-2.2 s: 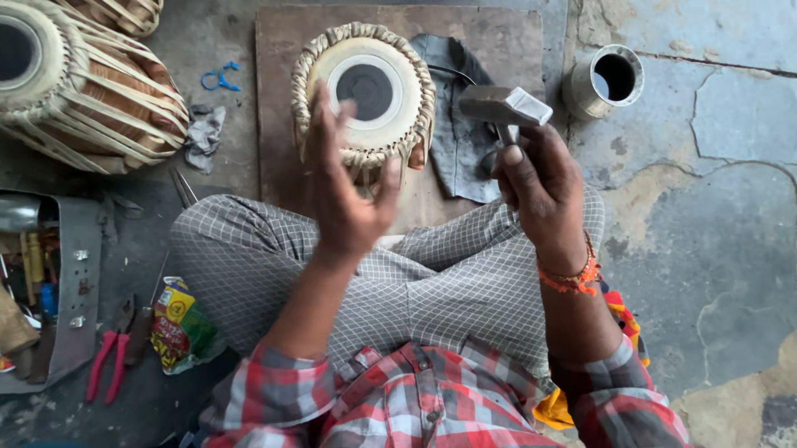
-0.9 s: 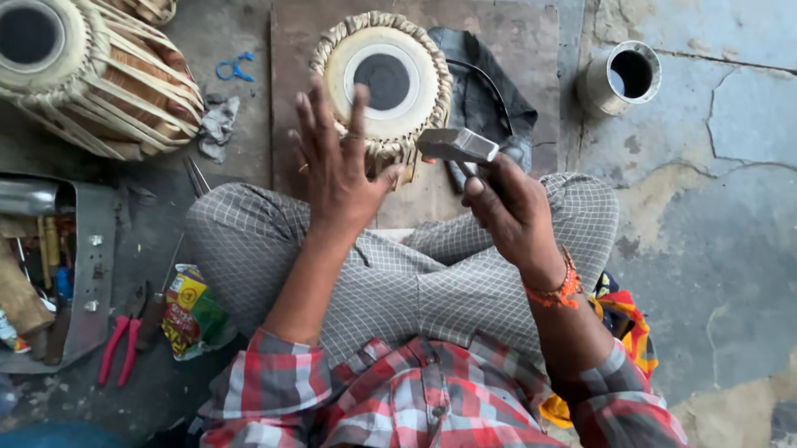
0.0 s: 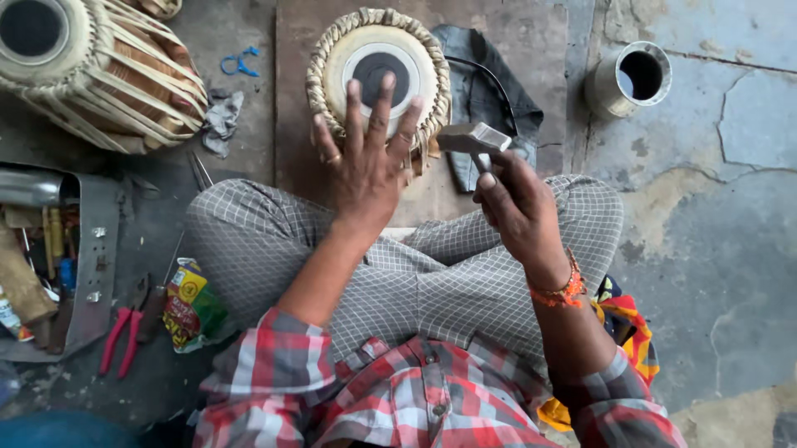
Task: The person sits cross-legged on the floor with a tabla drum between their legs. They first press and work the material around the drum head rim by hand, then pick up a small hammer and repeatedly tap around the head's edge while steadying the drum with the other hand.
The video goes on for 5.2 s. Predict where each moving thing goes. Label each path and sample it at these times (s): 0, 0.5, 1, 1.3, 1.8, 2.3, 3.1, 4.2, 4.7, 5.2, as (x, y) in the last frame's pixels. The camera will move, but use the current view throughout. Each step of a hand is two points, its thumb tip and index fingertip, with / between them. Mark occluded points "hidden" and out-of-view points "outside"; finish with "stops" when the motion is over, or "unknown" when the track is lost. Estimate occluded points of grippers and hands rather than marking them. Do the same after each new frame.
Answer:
small steel hammer with hooked handle: (482, 158) (518, 172) (504, 173) (509, 171) (502, 160) (485, 160) (462, 160) (490, 162) (492, 162) (467, 190)
left hand: (424, 167)/(419, 94) (415, 167)/(375, 98) (396, 167)/(329, 88) (396, 137)/(324, 67) (437, 160)/(382, 88) (435, 159)/(424, 95) (428, 160)/(399, 95) (387, 158)/(346, 84) (391, 179)/(342, 115) (425, 175)/(403, 112)
right hand: (488, 179)/(483, 161) (517, 188)/(512, 168) (504, 186)/(498, 176) (511, 184)/(505, 167) (504, 175)/(497, 168) (489, 174)/(488, 151) (465, 173)/(469, 143) (485, 172)/(483, 152) (485, 173)/(484, 152) (474, 189)/(459, 194)

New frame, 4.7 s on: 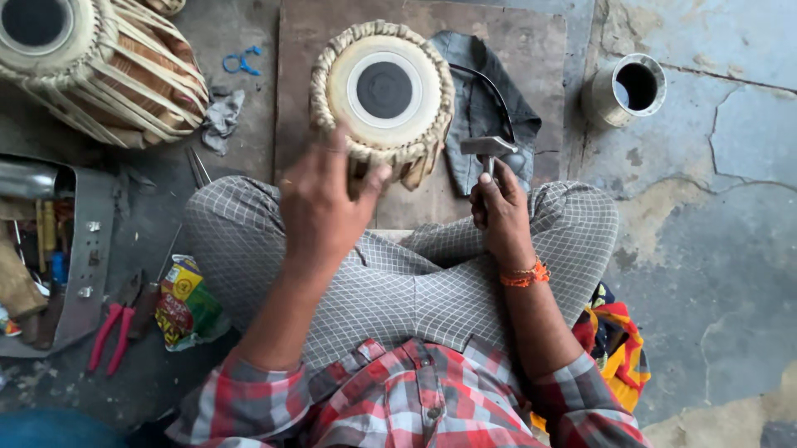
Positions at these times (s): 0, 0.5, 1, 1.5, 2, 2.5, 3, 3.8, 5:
small steel hammer with hooked handle: (489, 167) (464, 194) (448, 217) (415, 225) (435, 227) (432, 224) (442, 220) (449, 221) (431, 221)
left hand: (390, 180)/(343, 116) (424, 177)/(404, 114) (418, 158)/(400, 84) (416, 71)/(379, 26) (452, 250)/(475, 186) outside (395, 309)/(350, 199) (403, 183)/(387, 123) (415, 174)/(394, 105)
right hand: (483, 178)/(482, 156) (471, 193)/(456, 198) (458, 200)/(428, 205) (423, 194)/(415, 210) (445, 196)/(434, 211) (437, 194)/(434, 213) (448, 193)/(440, 207) (457, 193)/(447, 206) (440, 187)/(429, 201)

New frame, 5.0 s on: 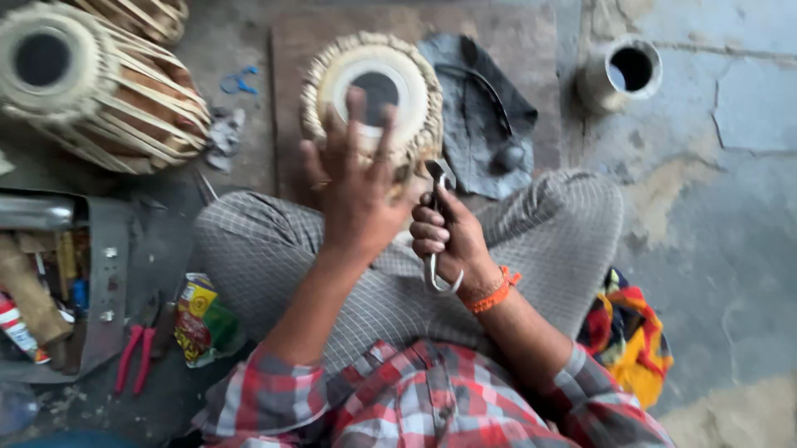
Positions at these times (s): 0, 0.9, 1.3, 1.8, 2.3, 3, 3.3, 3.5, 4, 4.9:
small steel hammer with hooked handle: (436, 220) (442, 231) (450, 237) (451, 238) (452, 236) (451, 235) (456, 227) (458, 218) (485, 185) (514, 165)
left hand: (416, 176)/(388, 110) (403, 179)/(347, 112) (383, 188)/(328, 107) (442, 184)/(421, 113) (411, 193)/(374, 132) (439, 162)/(418, 98) (442, 167)/(424, 93) (439, 176)/(404, 105) (420, 194)/(370, 137) (411, 201)/(386, 133)
right hand: (442, 187)/(433, 201) (445, 204)/(439, 217) (453, 209)/(449, 221) (451, 210)/(450, 223) (450, 210)/(454, 223) (449, 210)/(452, 220) (453, 203)/(455, 214) (460, 189)/(454, 199) (480, 182)/(468, 169) (510, 162)/(512, 148)

